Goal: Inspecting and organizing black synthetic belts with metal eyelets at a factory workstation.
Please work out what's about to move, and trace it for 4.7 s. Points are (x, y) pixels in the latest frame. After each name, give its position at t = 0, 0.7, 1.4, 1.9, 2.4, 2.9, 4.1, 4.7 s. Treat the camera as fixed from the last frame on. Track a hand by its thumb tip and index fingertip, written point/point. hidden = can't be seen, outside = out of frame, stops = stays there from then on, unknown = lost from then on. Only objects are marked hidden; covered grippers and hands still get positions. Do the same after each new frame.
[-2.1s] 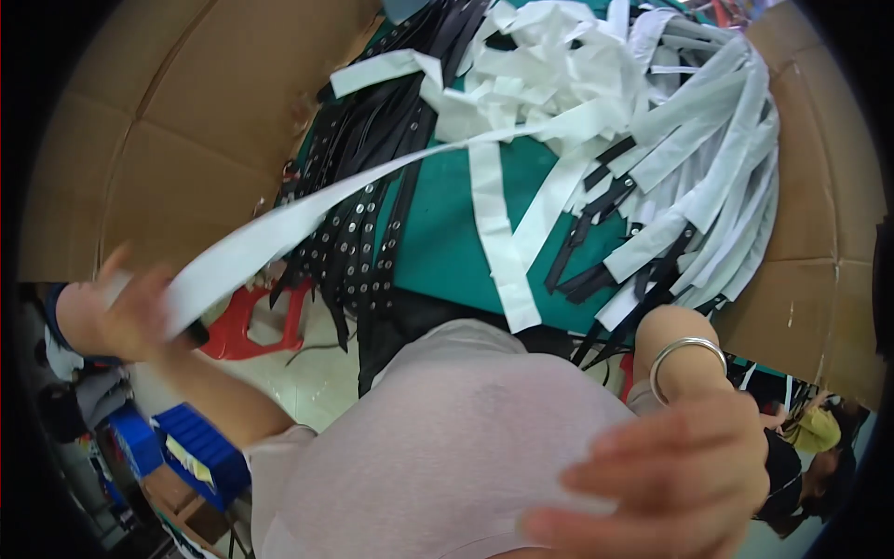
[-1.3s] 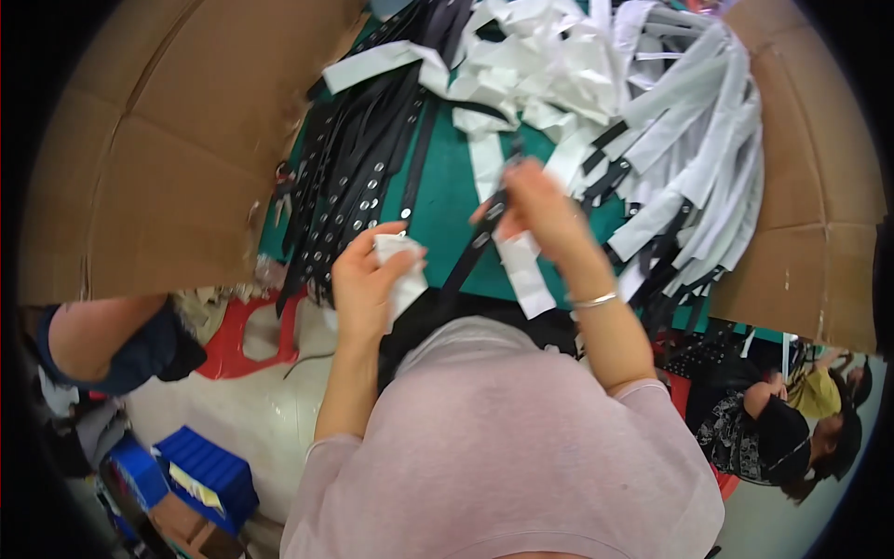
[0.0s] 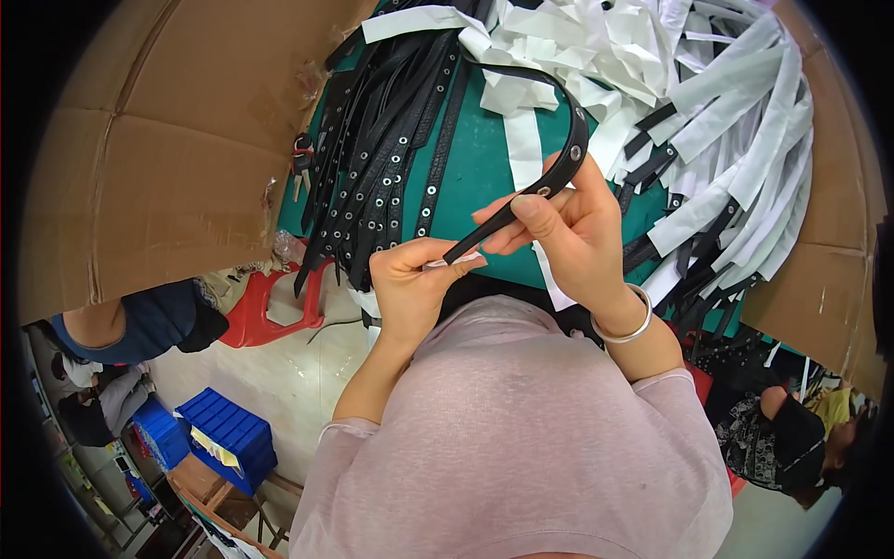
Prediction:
black eyelet belt: (566, 91) (521, 99) (518, 62) (454, 127) (437, 141) (433, 142) (430, 190) (423, 110)
white belt sleeve: (458, 260) (467, 271) (391, 306) (410, 339) (390, 358) (384, 372) (384, 325) (371, 278)
left hand: (471, 262)/(466, 248) (483, 225)/(490, 181) (341, 432)/(360, 403) (431, 282)/(457, 295) (387, 317)/(419, 322) (409, 321)/(430, 274) (409, 299)/(417, 308) (409, 230)/(406, 246)
right hand: (524, 194)/(530, 162) (501, 187)/(509, 176) (476, 138)/(486, 129) (451, 202)/(443, 200) (406, 206)/(398, 216) (409, 177)/(400, 186) (420, 165)/(414, 167) (417, 140)/(433, 151)

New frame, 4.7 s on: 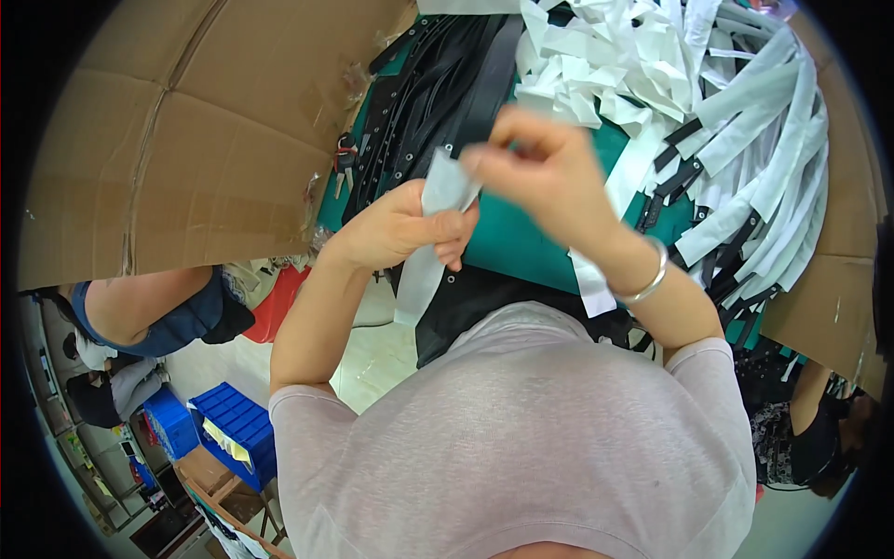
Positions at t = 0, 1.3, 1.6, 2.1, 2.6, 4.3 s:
black eyelet belt: (482, 112) (460, 138) (459, 24) (571, 95) (716, 91) hidden
white belt sleeve: (423, 268) (375, 307) (373, 225) (456, 302) (601, 378) (607, 113)
left hand: (464, 223)/(457, 241) (462, 230)/(458, 244) (486, 66)/(461, 120) (512, 205)/(484, 234) (562, 231)/(527, 230) unknown
right hand: (477, 140)/(488, 151) (486, 68)/(473, 66) outside outside unknown

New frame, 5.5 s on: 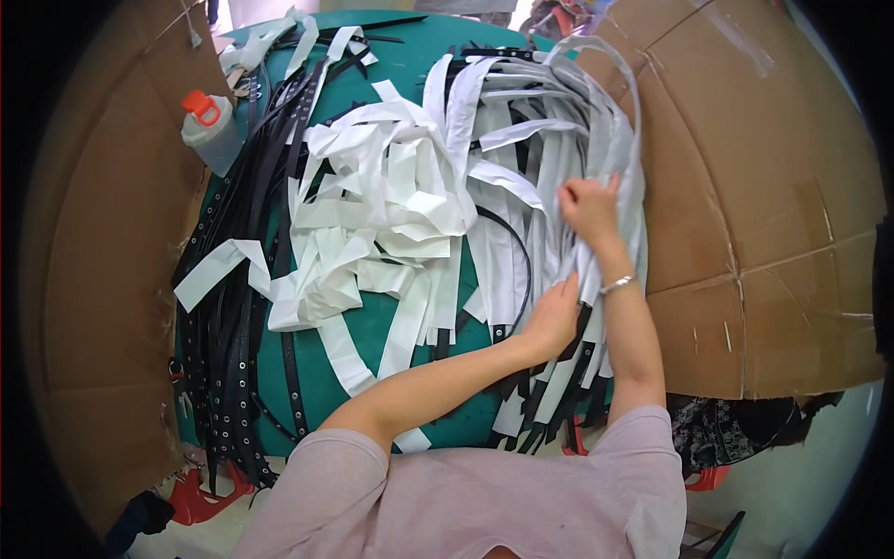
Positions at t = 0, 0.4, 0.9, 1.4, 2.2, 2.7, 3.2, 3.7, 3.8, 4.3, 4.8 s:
black eyelet belt: (580, 324) (474, 277) (474, 277) hidden hidden hidden hidden hidden hidden hidden hidden
white belt sleeve: (629, 182) (578, 156) (578, 156) hidden hidden hidden hidden hidden hidden hidden hidden
black eyelet belt: (521, 247) (521, 247) (484, 225) (550, 122) (521, 377) (446, 368) (409, 387) (379, 335) (380, 335) (409, 338) (366, 345)
white belt sleeve: hidden hidden hidden hidden hidden (293, 330) (296, 431) (290, 475) (292, 476) (310, 494) (285, 514)
heap of white sleeves: (384, 203) (374, 195) (342, 207) (326, 268) stops
left hand: (567, 312)/(567, 279) (452, 275)/(449, 236) (385, 266)/(388, 236) (459, 335)/(475, 314) (359, 435)/(354, 410) (281, 349)/(272, 335) (308, 552)/(318, 527) (227, 437)/(237, 414) (217, 438)/(233, 416) (313, 458)/(309, 449) (342, 469)/(344, 459)
right hand: (549, 200)/(560, 200) (498, 148)/(494, 115) (459, 184)/(467, 169) (574, 12)/(555, 23) (438, 395)/(410, 389) (363, 378)/(356, 373) (284, 372)/(308, 375) (317, 482)/(322, 473) (331, 478)/(330, 470) (426, 437)/(392, 446) (381, 438)/(325, 427)

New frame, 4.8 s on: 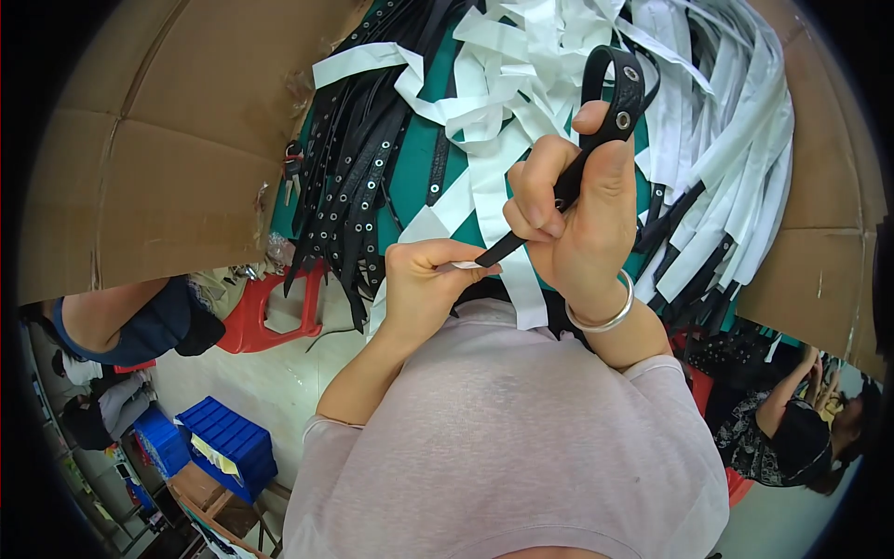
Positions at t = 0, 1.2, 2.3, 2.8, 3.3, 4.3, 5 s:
black eyelet belt: (615, 70) (605, 96) (534, 165) (516, 163) (476, 173) (485, 198) (519, 170)
white belt sleeve: (377, 310) (498, 213) (381, 300) (379, 345) (357, 357) (385, 332) (400, 307)
left hand: (474, 269)/(484, 255) (513, 158)/(519, 141) (345, 289)/(361, 266) (379, 299)/(424, 325) (362, 305)/(409, 330) (387, 283)/(433, 317) (430, 251)/(478, 287)
right hand: (627, 145)/(566, 110) (570, 138)/(531, 115) (411, 211)/(405, 216) (414, 256)/(401, 244) (433, 213)/(415, 207) (491, 176)/(471, 180) (497, 181)/(499, 157)

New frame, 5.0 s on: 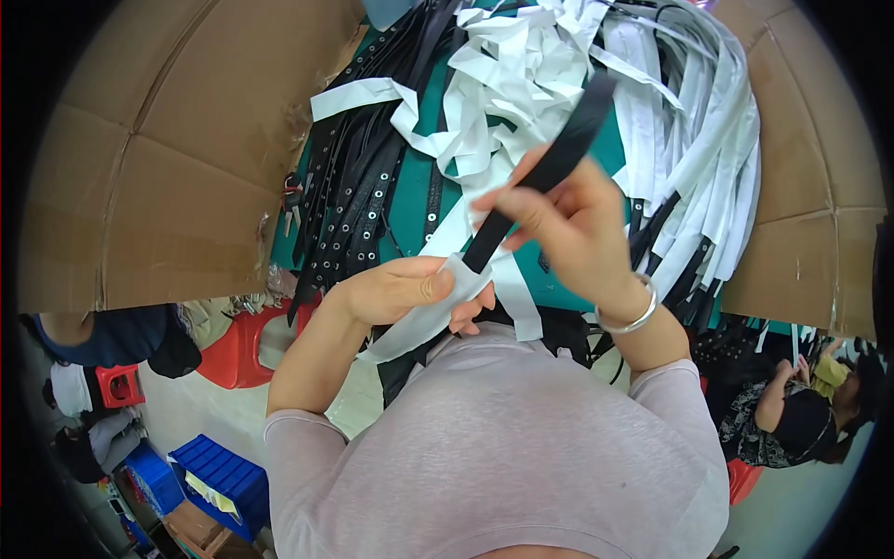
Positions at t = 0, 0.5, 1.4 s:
black eyelet belt: (524, 193) (550, 179) outside
white belt sleeve: (416, 326) (434, 315) (431, 217)
left hand: (445, 271)/(486, 304) (478, 244)/(515, 287) outside/(544, 3)
right hand: (505, 204)/(506, 183) (542, 193)/(531, 183) outside

